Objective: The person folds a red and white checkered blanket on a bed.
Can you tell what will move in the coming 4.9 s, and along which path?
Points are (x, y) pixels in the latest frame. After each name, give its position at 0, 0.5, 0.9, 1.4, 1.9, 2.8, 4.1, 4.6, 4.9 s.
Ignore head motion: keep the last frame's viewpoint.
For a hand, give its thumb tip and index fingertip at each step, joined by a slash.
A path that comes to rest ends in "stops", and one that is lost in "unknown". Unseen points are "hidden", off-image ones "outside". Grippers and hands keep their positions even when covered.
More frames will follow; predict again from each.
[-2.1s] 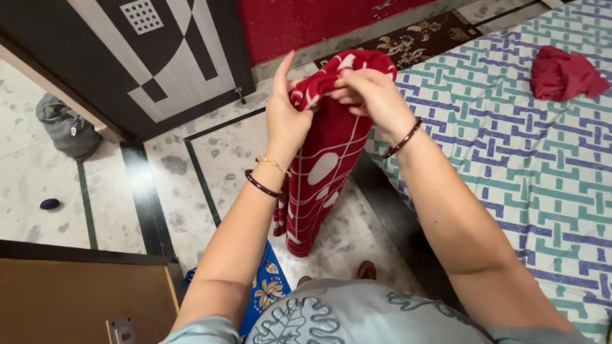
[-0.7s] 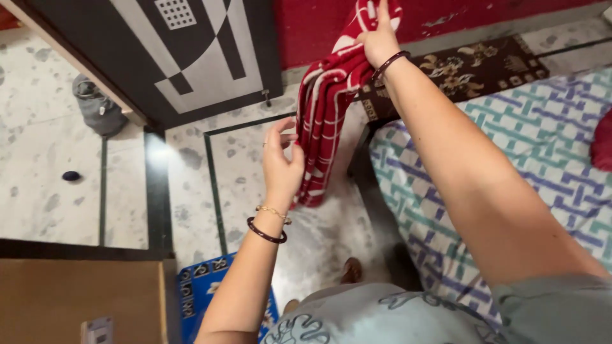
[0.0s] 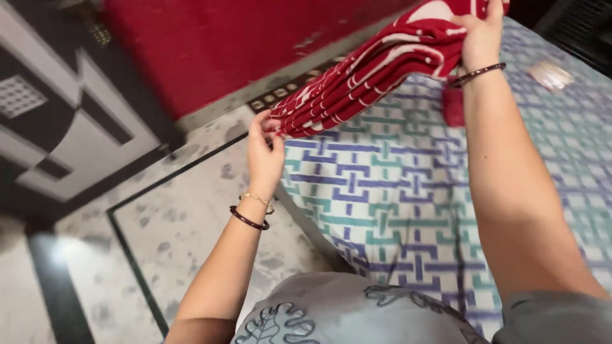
red and white checkered blanket: (373, 76) (416, 154) (444, 181) (471, 223) (463, 215) (463, 215) (443, 205) (441, 211) (452, 205)
left hand: (279, 136)/(270, 113) (353, 191)/(354, 169) (451, 224)/(452, 201) (540, 282)/(543, 260) (575, 308)/(582, 289) (485, 254)/(487, 239) (364, 131)/(348, 129) (325, 162)/(313, 153) (333, 153)/(321, 135)
right hand: (454, 18)/outside (536, 190)/(560, 168) outside outside outside outside/(609, 301) (427, 196)/(423, 182) (414, 228)/(413, 203) (441, 222)/(454, 204)

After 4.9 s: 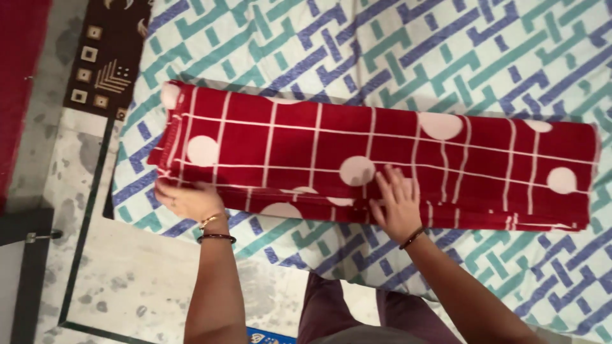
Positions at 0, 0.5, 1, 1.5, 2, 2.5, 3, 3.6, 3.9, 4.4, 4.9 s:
red and white checkered blanket: (375, 161) (361, 159) (349, 156) (364, 160) (374, 173) (286, 162) (272, 158) (266, 155) (270, 162) (271, 161) (272, 125)
left hand: (198, 186)/(161, 183) (404, 211)/(397, 181) (409, 226)/(391, 194) (465, 220)/(449, 195) (403, 157)/(406, 141) (202, 151)/(198, 135) (169, 139)/(153, 128) (213, 134)/(178, 102) (178, 147)/(172, 140) (170, 145)/(181, 156) (167, 169)/(186, 164)
right hand: (370, 205)/(375, 176) (488, 203)/(498, 210) (546, 214)/(548, 228) (578, 199)/(564, 196) (448, 207)/(481, 145) (237, 219)/(222, 194) (323, 160)/(344, 129) (307, 171)/(322, 138) (340, 162)/(363, 142) (353, 157)/(363, 149) (355, 67)/(373, 49)

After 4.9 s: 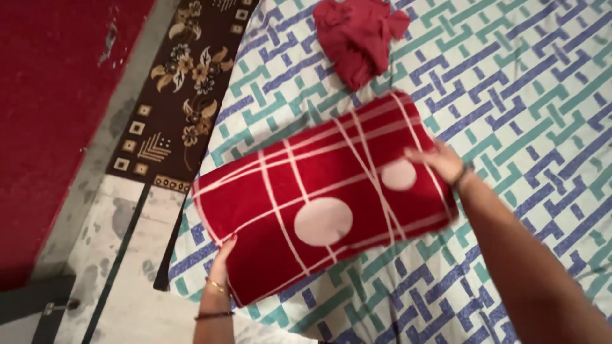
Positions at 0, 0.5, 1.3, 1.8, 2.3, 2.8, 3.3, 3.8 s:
red and white checkered blanket: (325, 196) (257, 154) (261, 137) stops
crumpled plain red cloth: (360, 38) (360, 38) (360, 38) (398, 52) (376, 173) (346, 334) outside (470, 201)
left hand: (233, 238)/(246, 232) (248, 226)/(253, 223) (308, 103)/(289, 82) (318, 107)/(299, 87) (398, 224)/(398, 200) (269, 270)/(249, 276) (434, 305)/(430, 277) (364, 297)/(363, 290)
right hand: (411, 153)/(419, 136) (337, 111)/(342, 89) (339, 72)/(365, 25) (417, 92)/(411, 81) unknown

